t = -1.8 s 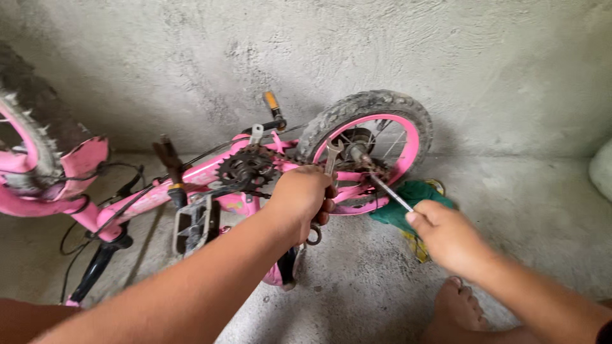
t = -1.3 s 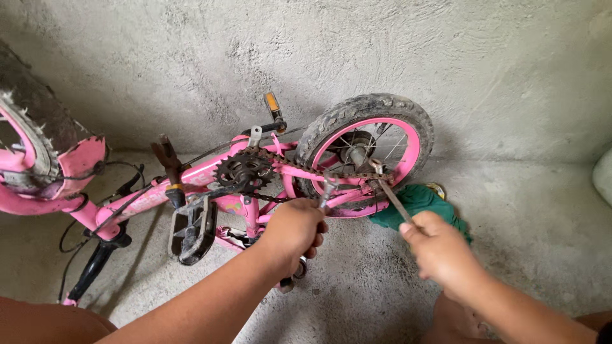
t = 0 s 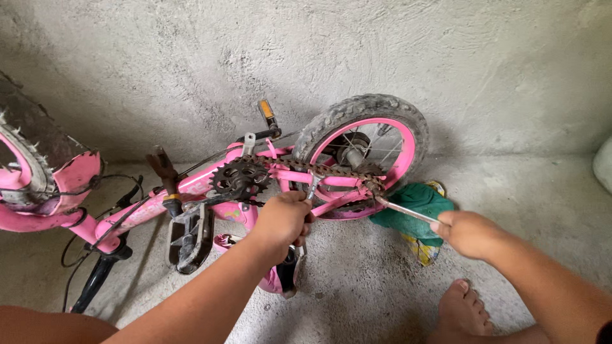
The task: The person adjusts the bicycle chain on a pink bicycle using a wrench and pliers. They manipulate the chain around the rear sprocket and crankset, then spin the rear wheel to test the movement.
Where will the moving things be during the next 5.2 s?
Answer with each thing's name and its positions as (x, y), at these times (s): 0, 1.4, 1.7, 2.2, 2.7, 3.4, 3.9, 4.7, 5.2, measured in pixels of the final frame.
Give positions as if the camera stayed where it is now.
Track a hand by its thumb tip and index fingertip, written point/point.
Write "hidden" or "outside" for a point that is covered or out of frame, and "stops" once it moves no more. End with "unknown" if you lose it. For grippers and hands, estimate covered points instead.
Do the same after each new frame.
steel combination wrench: (310, 195) (315, 186) (295, 182) (172, 196) (169, 185) (175, 181) (220, 177) (269, 188) (293, 184)
long offset ring wrench: (421, 217) (369, 221) (364, 208) (305, 209) (278, 195) (297, 194) (325, 195) (350, 224) (443, 185)
rusty bicycle chain: (330, 171) (321, 152) (310, 155) (292, 154) (266, 148) (272, 150) (285, 140) (309, 158) (313, 161)
left hand: (310, 203)/(313, 197) (306, 198)/(310, 190) (281, 195)/(286, 189) (161, 208)/(169, 202) (154, 199)/(166, 193) (157, 195)/(167, 189) (198, 195)/(208, 188) (259, 195)/(266, 194) (283, 195)/(288, 198)
right hand: (430, 225)/(444, 233) (377, 230)/(378, 246) (365, 210)/(365, 231) (305, 206)/(302, 226) (276, 194)/(283, 218) (292, 191)/(298, 213) (320, 194)/(325, 221) (349, 244)/(363, 258) (462, 205)/(477, 211)

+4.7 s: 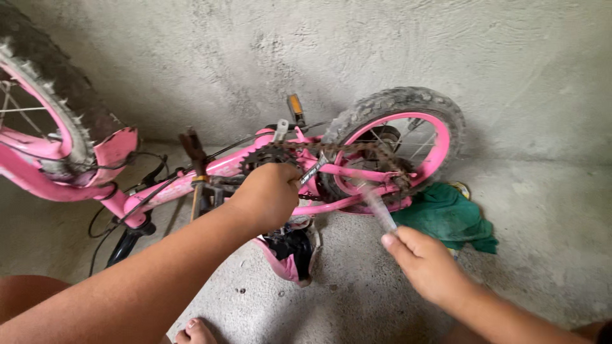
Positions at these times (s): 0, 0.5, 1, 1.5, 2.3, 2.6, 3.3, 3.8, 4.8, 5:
steel combination wrench: (307, 176) (333, 173) (348, 178) (347, 184) (353, 178) (360, 180) (333, 165) (251, 134) (209, 169) (211, 171)
long offset ring wrench: (386, 220) (489, 187) (463, 166) (474, 182) (474, 210) (475, 205) (408, 156) (259, 139) (215, 160) (216, 162)
rusty bicycle chain: (352, 147) (355, 151) (356, 157) (355, 155) (360, 145) (357, 155) (361, 169) (361, 169) (297, 146) (291, 139)
left hand: (297, 182)/(303, 181) (322, 183)/(325, 187) (336, 190)/(339, 197) (337, 195)/(344, 192) (342, 188)/(346, 200) (343, 192)/(350, 189) (332, 171)/(336, 179) (277, 139)/(274, 135) (239, 174)/(213, 181) (240, 176)/(217, 180)
right hand: (384, 240)/(397, 255) (509, 209)/(525, 217) (494, 169)/(497, 178) (511, 188)/(513, 197) (475, 212)/(484, 234) (481, 206)/(486, 227) (417, 180)/(409, 188) (300, 166)/(302, 166) (302, 154)/(308, 146) (298, 145)/(303, 138)

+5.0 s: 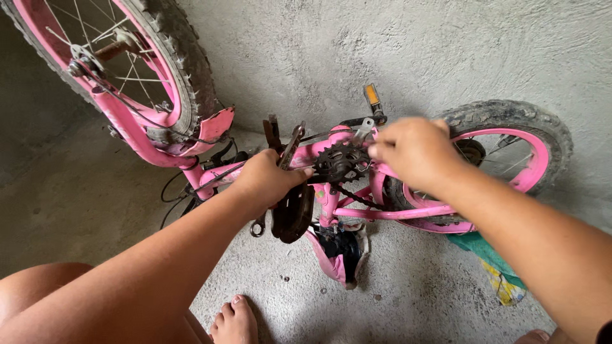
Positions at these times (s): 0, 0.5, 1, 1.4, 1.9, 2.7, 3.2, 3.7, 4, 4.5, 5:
steel combination wrench: (283, 162) (285, 162) (288, 162) (287, 164) (293, 162) (302, 125) (302, 157) stops
long offset ring wrench: (290, 155) (292, 155) (293, 156) (293, 155) (299, 154) (308, 119) (309, 151) stops
rusty bicycle chain: (368, 144) (372, 135) (377, 133) (362, 137) (366, 128) (371, 123) (368, 138) (376, 150) (369, 142) (370, 147) (377, 136)
left hand: (311, 173)/(286, 172) (312, 174)/(288, 173) (316, 179)/(288, 172) (315, 180)/(290, 171) (312, 175)/(298, 166) (308, 145)/(298, 135) (312, 168)/(306, 161) (309, 170)/(300, 158) stops
right hand: (373, 151)/(379, 145) (374, 147)/(381, 139) (383, 143)/(389, 136) (367, 144)/(372, 138) (372, 134)/(376, 129) (377, 125)/(381, 120) (369, 145)/(377, 142) (378, 164)/(381, 150) (376, 151)/(378, 143) (376, 157)/(377, 148) (385, 144)/(385, 137)

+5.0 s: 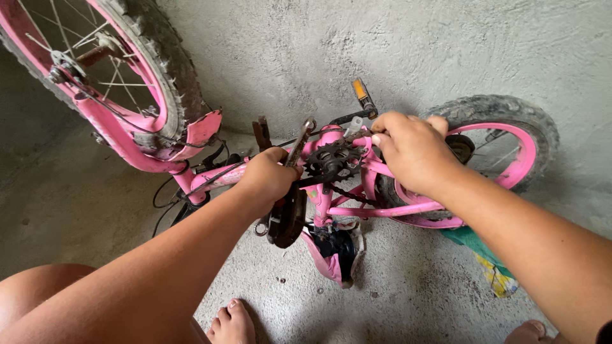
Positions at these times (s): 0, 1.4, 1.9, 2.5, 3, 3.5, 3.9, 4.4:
steel combination wrench: (291, 160) (295, 160) (293, 159) (293, 159) (293, 152) (279, 140) (274, 126) (343, 107)
long offset ring wrench: (296, 153) (301, 153) (300, 152) (300, 152) (300, 144) (287, 131) (281, 121) (354, 105)
rusty bicycle chain: (366, 133) (405, 148) (413, 178) (421, 170) (423, 169) (418, 176) (415, 177) (410, 179)
left hand: (303, 169)/(292, 158) (304, 170)/(292, 158) (304, 171)/(294, 158) (304, 168)/(292, 156) (306, 163)/(292, 149) (281, 148)/(276, 145) (275, 137)/(274, 144) (345, 115)/(346, 121)
right hand: (374, 140)/(374, 133) (418, 157)/(422, 145) (459, 155)/(457, 144) (476, 193)/(481, 183) (488, 193)/(491, 186) (476, 192)/(481, 183) (474, 195)/(475, 186) (471, 197)/(474, 187)

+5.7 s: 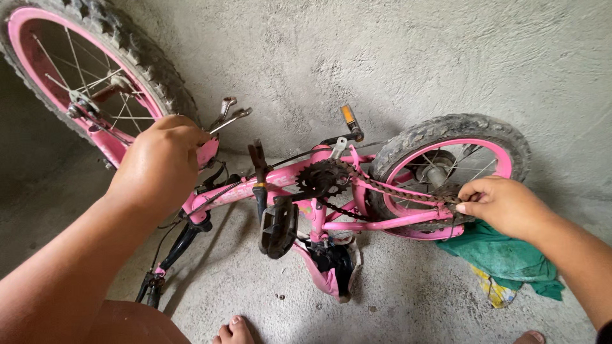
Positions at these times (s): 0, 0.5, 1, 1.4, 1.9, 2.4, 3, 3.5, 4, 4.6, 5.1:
steel combination wrench: (216, 127) (192, 145) (184, 154) (175, 168) stops
long offset ring wrench: (214, 122) (186, 158) (179, 165) (172, 178) stops
rusty bicycle chain: (400, 194) (398, 194) (399, 195) (399, 197) (426, 192) (424, 185) (433, 192) (428, 178) (375, 163) (348, 156) (346, 157)
left hand: (189, 148)/(206, 140) (180, 165)/(183, 161) (181, 164)/(176, 151) (338, 183)/(347, 161) (404, 190)/(399, 185) (411, 176)/(410, 168) (411, 181)/(408, 175) (394, 167)/(402, 159) (318, 114)/(323, 100) (324, 174)/(317, 157) (335, 162)/(332, 152)
right hand: (456, 207)/(460, 200) (455, 208)/(461, 202) (454, 208)/(459, 202) (459, 208)/(463, 199) (464, 209)/(464, 202) (462, 231)/(462, 221) (476, 215)/(483, 212) (461, 206)/(473, 171) (379, 174)/(387, 165) (353, 162)/(356, 155) (351, 162)/(352, 156)

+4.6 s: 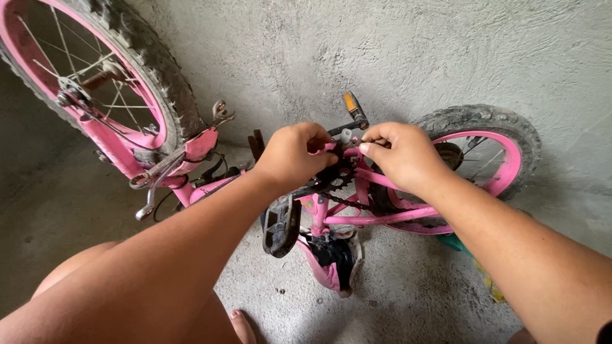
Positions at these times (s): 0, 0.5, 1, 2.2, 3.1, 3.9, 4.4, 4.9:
rusty bicycle chain: (357, 143) (355, 144) (349, 150) (361, 151) (396, 164) (392, 166) (394, 175) (395, 174)
left hand: (332, 161)/(325, 144) (344, 149)/(341, 139) (338, 154)/(327, 149) (307, 175)/(313, 158) (296, 179)/(306, 160) (294, 183)/(301, 162) (295, 186)/(299, 170) (294, 182)/(292, 174)
right hand: (363, 149)/(366, 142) (361, 149)/(362, 143) (355, 159)/(358, 150) (376, 158)/(379, 150) (352, 223)/(352, 196) (330, 228)/(332, 201) (335, 247)/(331, 208) (338, 248)/(342, 202)

